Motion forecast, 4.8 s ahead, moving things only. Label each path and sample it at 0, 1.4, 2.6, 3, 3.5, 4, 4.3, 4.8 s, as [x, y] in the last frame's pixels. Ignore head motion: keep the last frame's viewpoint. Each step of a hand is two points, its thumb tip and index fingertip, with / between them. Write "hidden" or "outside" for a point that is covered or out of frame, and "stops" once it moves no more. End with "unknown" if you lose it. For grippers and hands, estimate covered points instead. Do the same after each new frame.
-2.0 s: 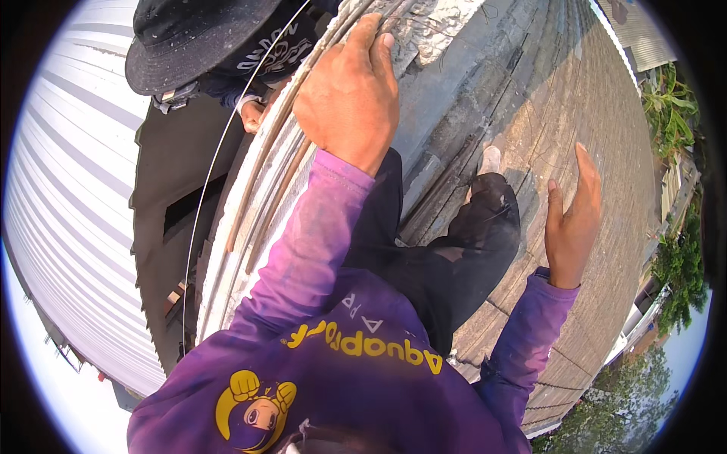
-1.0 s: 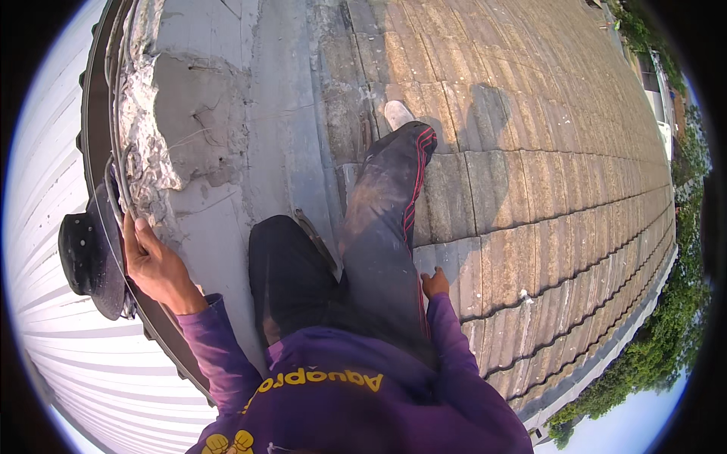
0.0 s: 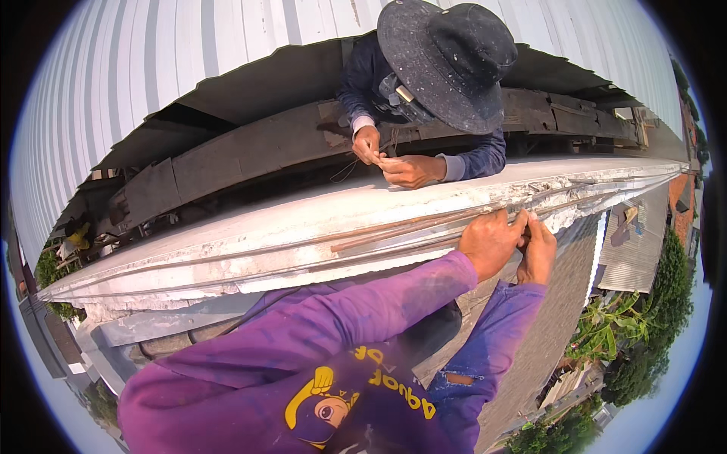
left hand: [510, 236]/[522, 212] [514, 238]/[527, 212] [504, 236]/[507, 232] [501, 230]/[503, 230] [519, 242]/[516, 232] [524, 243]/[525, 218] [522, 244]/[526, 216] [519, 237]/[525, 217]
right hand: [532, 213]/[522, 224] [554, 230]/[547, 229] [503, 203]/[503, 197] [518, 210]/[516, 199] [530, 222]/[543, 209] [551, 225]/[554, 211] [549, 226]/[554, 213] [543, 226]/[546, 212]

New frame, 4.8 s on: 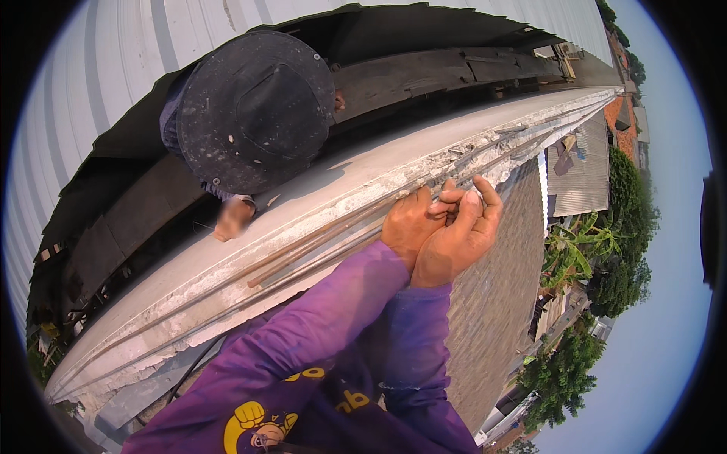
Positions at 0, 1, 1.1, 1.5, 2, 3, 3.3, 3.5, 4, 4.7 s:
left hand: [451, 208]/[453, 185] [446, 215]/[443, 203] [444, 216]/[442, 203] [446, 215]/[443, 201] [437, 210]/[448, 179] [455, 207]/[456, 179] [445, 209]/[452, 179] [441, 210]/[451, 179] [437, 208]/[452, 178] [436, 203]/[441, 181]
right hand: [473, 194]/[474, 177] [468, 195]/[466, 177] [466, 194]/[465, 177] [467, 195]/[463, 176] [505, 254]/[499, 236] [508, 264]/[508, 246] [503, 276]/[504, 261] [492, 288]/[496, 274] [405, 302]/[432, 299] [398, 294]/[425, 296]

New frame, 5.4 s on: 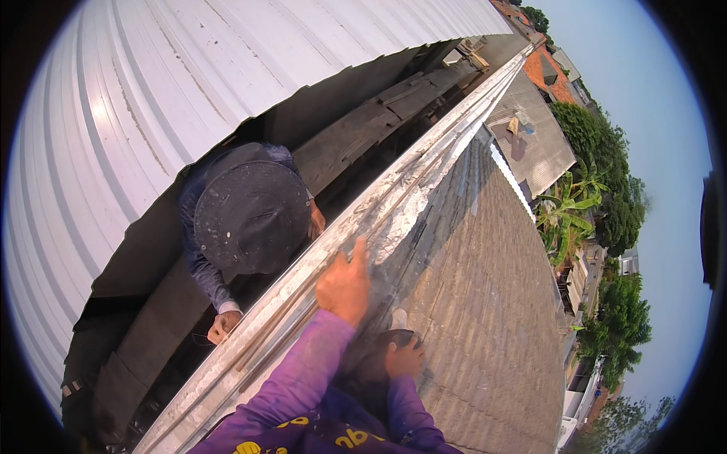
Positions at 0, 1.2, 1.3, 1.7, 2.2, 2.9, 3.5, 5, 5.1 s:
left hand: [365, 258]/[361, 238] [382, 256]/[373, 230] [384, 259]/[375, 233] [369, 249]/[363, 231] [345, 215]/[333, 199] [344, 207]/[331, 191] [354, 235]/[341, 214] [357, 244]/[350, 229] [359, 245]/[352, 228]
right hand: [391, 345]/[417, 336] [406, 334]/[433, 324] [406, 338]/[434, 327] [420, 349]/[430, 344] outside [245, 426]/[236, 425] [409, 416]/[415, 418] [316, 347]/[320, 349] [323, 351]/[326, 352]

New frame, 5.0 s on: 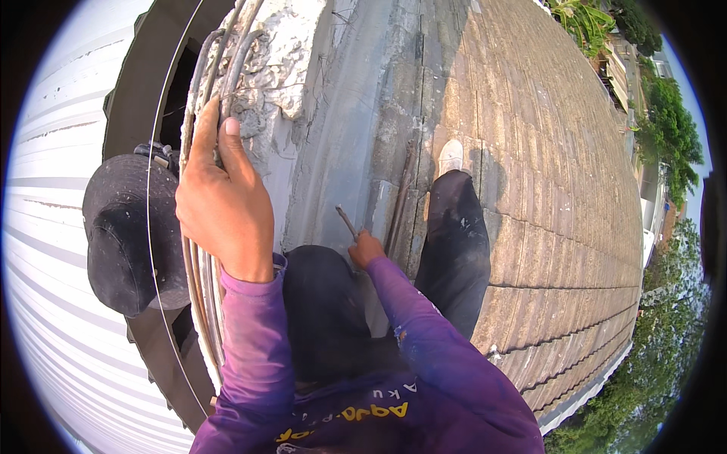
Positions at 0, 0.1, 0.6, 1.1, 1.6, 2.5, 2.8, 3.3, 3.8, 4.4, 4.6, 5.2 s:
rusty metal pincers with yellow handle bands: [351, 227] [358, 225] [393, 222] [373, 69] [343, 73] [342, 85] [342, 88] [345, 110] [343, 102] [350, 112] [352, 130] [359, 131]
left hand: [231, 120]/[216, 108] [231, 121]/[214, 107] [249, 132]/[227, 108] [260, 126]/[238, 102] [258, 126]/[236, 101] [255, 123]/[230, 102] [250, 122]/[226, 109] [253, 126]/[230, 114] [250, 128]/[231, 132] [257, 124]/[238, 133] [254, 125]/[238, 135] [252, 133]/[231, 132]
right hand: [350, 241]/[358, 238] [359, 242]/[365, 240] [397, 250]/[392, 239] [446, 98]/[400, 34] [429, 63]/[363, 25] [406, 71]/[393, 62] [391, 96]/[388, 75] [396, 145]/[378, 95] [410, 124]/[379, 74] [393, 132]/[381, 134] [376, 132]/[370, 145] [383, 143]/[364, 137]

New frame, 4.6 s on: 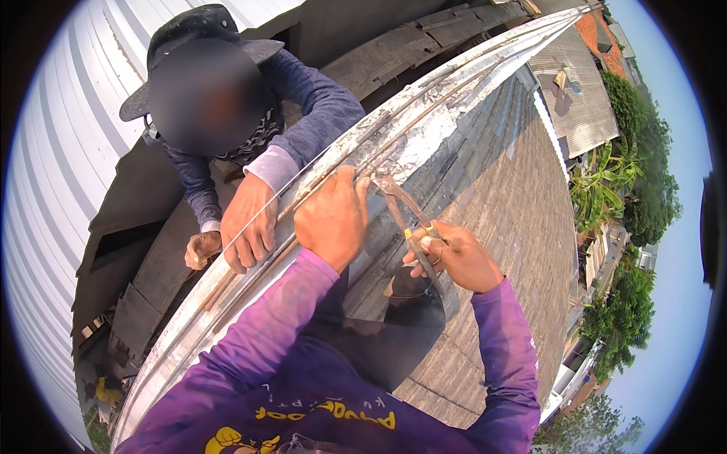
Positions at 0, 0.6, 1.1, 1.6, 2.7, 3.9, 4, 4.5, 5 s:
rusty metal pincers with yellow handle bands: [410, 225] [417, 230] [464, 274] [451, 202] [411, 192] [406, 203] stops
right hand: [424, 236]/[411, 237] [430, 246]/[412, 232] [474, 309]/[460, 295] [482, 246]/[473, 207] [431, 224]/[430, 214] [428, 234]/[419, 204] [428, 233]/[419, 204] [431, 226]/[424, 201] [433, 221]/[431, 203]

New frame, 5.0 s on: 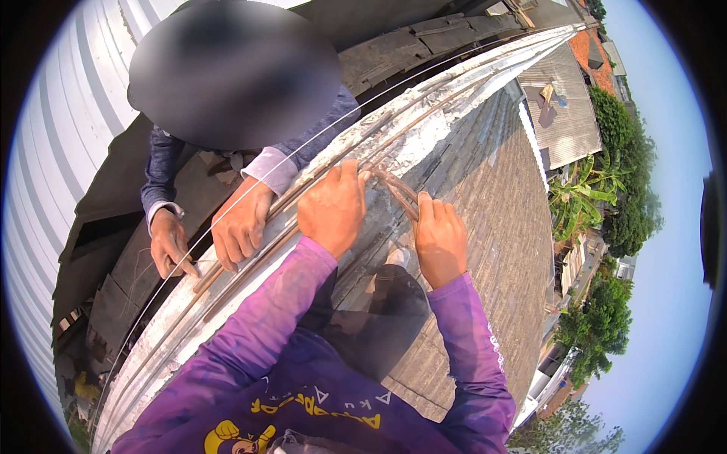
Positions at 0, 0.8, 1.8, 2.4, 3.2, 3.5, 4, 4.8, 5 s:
rusty metal pincers with yellow handle bands: [402, 195] [409, 210] [404, 199] [406, 200] [409, 206] stops
left hand: [365, 176]/[352, 171] [362, 173]/[348, 168] [362, 172]/[349, 163] [366, 176]/[350, 174] [368, 178]/[353, 173] [367, 179]/[353, 175] [370, 178]/[354, 176] [367, 182]/[355, 168] [377, 224]/[367, 190]
right hand: [424, 217]/[424, 200] [401, 221]/[398, 227] [415, 225]/[416, 207] [419, 224]/[418, 206] [408, 229]/[409, 232] [424, 234]/[435, 214] [412, 241]/[416, 235] [411, 229]/[416, 234] [407, 234]/[422, 226]

